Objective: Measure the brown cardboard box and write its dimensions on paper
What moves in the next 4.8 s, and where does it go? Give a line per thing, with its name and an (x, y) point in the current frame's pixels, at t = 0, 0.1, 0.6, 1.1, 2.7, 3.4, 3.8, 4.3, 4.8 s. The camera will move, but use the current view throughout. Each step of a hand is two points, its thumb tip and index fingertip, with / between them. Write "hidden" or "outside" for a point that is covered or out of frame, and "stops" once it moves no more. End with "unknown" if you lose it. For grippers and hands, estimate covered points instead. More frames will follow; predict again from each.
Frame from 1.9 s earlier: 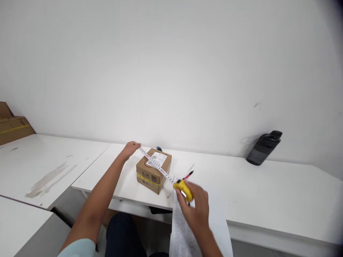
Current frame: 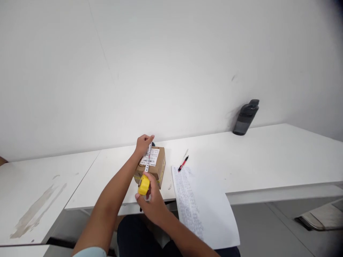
brown cardboard box: (152, 166) (152, 166) (152, 166) (143, 166) (147, 176) (147, 176) (147, 175) stops
yellow tape measure: (144, 185) (148, 195) (213, 207) (208, 201) outside (148, 200) (147, 181) stops
red and black pen: (183, 163) (183, 163) (183, 163) (183, 163) (183, 163) (183, 163) (183, 163) (180, 163) (209, 172)
left hand: (156, 134)/(152, 141) (166, 131)/(159, 137) (209, 182)/(193, 184) (144, 161)/(137, 149) (142, 139)/(141, 141) (144, 147)/(143, 152) stops
right hand: (138, 193)/(143, 173) (139, 204)/(149, 183) (217, 217)/(220, 198) (215, 204)/(212, 193) outside/(144, 255) (148, 212)/(150, 191) (162, 193)/(165, 172) (189, 161)/(184, 160) (196, 167)/(201, 168)

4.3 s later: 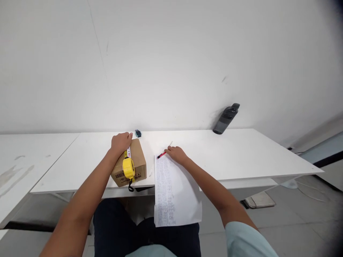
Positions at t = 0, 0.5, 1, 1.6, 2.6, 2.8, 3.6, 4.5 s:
yellow tape measure: (129, 168) (129, 170) (127, 169) (127, 169) (127, 169) (127, 169) (125, 161) (124, 157)
red and black pen: (162, 154) (188, 164) (183, 160) (185, 160) (184, 159) (184, 159) (185, 159) (176, 163)
right hand: (172, 153)/(167, 152) (177, 158)/(181, 160) (174, 158)/(180, 165) (176, 158)/(183, 165) (176, 158)/(183, 164) (176, 158)/(183, 164) (177, 156)/(183, 164) (176, 158)/(172, 157)

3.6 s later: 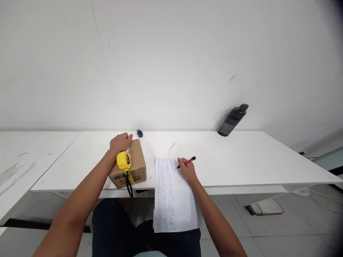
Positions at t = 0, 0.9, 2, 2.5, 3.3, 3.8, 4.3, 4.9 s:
brown cardboard box: (129, 163) (129, 165) (128, 162) (122, 168) (130, 167) stops
yellow tape measure: (124, 161) (123, 157) (127, 152) (127, 156) (129, 155) stops
red and black pen: (187, 162) (177, 165) (166, 151) stops
left hand: (132, 135)/(129, 142) (133, 135)/(130, 143) (136, 131)/(133, 139) (123, 136)/(121, 145) (123, 139)/(121, 145) (127, 137)/(124, 144) stops
right hand: (179, 159)/(185, 167) (177, 160)/(173, 159) (128, 159)/(131, 145) (124, 162)/(125, 145) (140, 138)/(138, 129) (133, 150)/(130, 144) (138, 137)/(139, 133) (139, 140)/(139, 134)

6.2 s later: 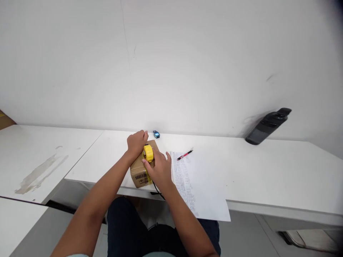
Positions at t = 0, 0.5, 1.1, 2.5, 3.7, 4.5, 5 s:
yellow tape measure: (148, 153) (200, 147) (168, 149) (156, 172) (186, 201) (208, 169) (172, 161)
left hand: (146, 132)/(144, 140) (105, 162)/(99, 175) (134, 162)/(128, 165) (145, 137)/(141, 143) unknown
right hand: (144, 160)/(149, 148) (205, 146)/(200, 143) (174, 148)/(172, 141) (157, 182)/(161, 173) (180, 202)/(185, 192) (211, 174)/(216, 154) (177, 165)/(178, 153)

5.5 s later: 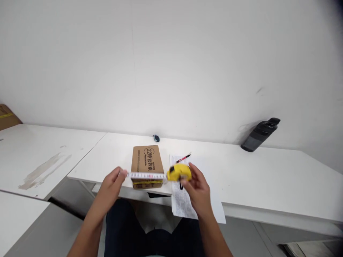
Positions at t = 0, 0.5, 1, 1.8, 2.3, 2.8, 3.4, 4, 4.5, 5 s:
yellow tape measure: (179, 173) (165, 206) (183, 211) (178, 178) (173, 171) (174, 173) (172, 171) (169, 167) stops
red and black pen: (183, 158) (183, 158) (188, 149) (205, 157) (206, 161) (202, 160) (204, 161) stops
left hand: (130, 171)/(125, 183) (165, 199)/(174, 204) (190, 230)/(188, 195) (183, 182)/(180, 172) (175, 169)/(177, 168) (176, 172)/(177, 169) (175, 172)/(174, 164) (172, 166)/(170, 161) (165, 160)/(170, 162) (166, 160)/(171, 163)
right hand: (181, 180)/(186, 164) (175, 201)/(171, 187) (187, 152)/(186, 151) (195, 152)/(192, 158) (197, 155)/(197, 163) (193, 157)/(195, 165) (194, 157)/(198, 165) (196, 158)/(202, 166) stops

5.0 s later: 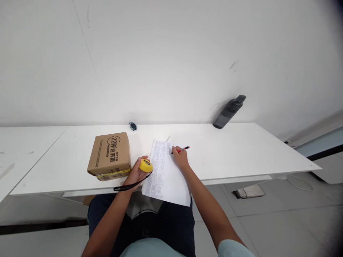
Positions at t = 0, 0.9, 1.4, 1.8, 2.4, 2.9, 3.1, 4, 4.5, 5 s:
yellow tape measure: (146, 166) (143, 203) (119, 196) (158, 160) (135, 158) (143, 203) (135, 207) (130, 172) (142, 213) (142, 216)
red and black pen: (181, 150) (158, 163) stops
left hand: (141, 157)/(147, 158) (145, 209)/(142, 191) (101, 200)/(123, 186) (48, 181)/(47, 175) (94, 164)/(87, 163) (75, 131)/(77, 141) (105, 128)/(103, 134) (103, 130)/(104, 140) (107, 233)/(104, 243) (135, 203)/(144, 211)
right hand: (173, 147)/(179, 154) (158, 164)/(154, 154) (108, 203)/(115, 185) (163, 153)/(171, 148) (136, 157)/(139, 150) (134, 205)/(147, 208) (124, 214)/(122, 227) (124, 178)/(126, 163) (145, 214)/(141, 205) (144, 218)/(138, 209)

